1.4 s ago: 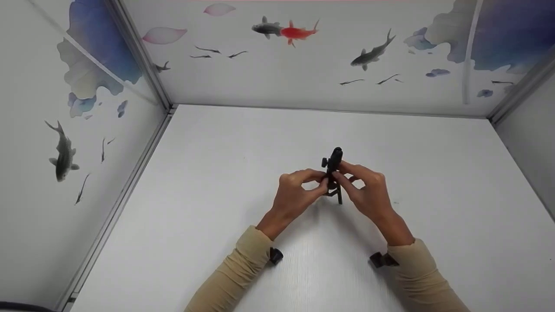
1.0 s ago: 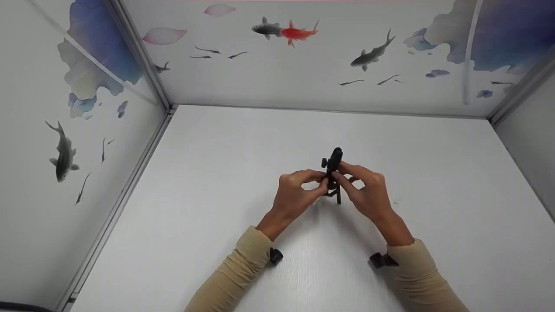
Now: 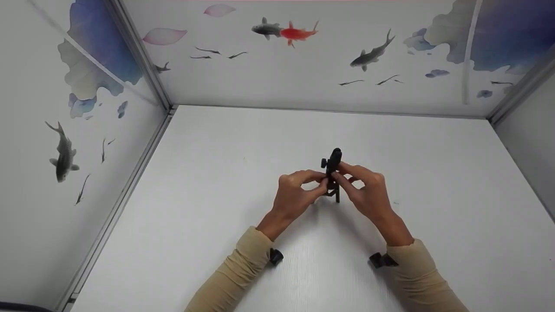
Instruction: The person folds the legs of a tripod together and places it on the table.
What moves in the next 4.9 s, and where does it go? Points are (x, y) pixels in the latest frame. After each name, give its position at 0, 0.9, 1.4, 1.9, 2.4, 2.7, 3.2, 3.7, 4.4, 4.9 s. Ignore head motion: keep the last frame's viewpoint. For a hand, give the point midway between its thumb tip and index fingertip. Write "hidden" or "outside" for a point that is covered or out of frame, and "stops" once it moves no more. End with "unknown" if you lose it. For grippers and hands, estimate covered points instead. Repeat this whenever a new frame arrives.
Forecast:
right hand: (339, 171) (339, 171) (338, 171) (343, 176) (335, 192) (334, 192) (334, 192) (334, 191) (332, 191) (338, 194)

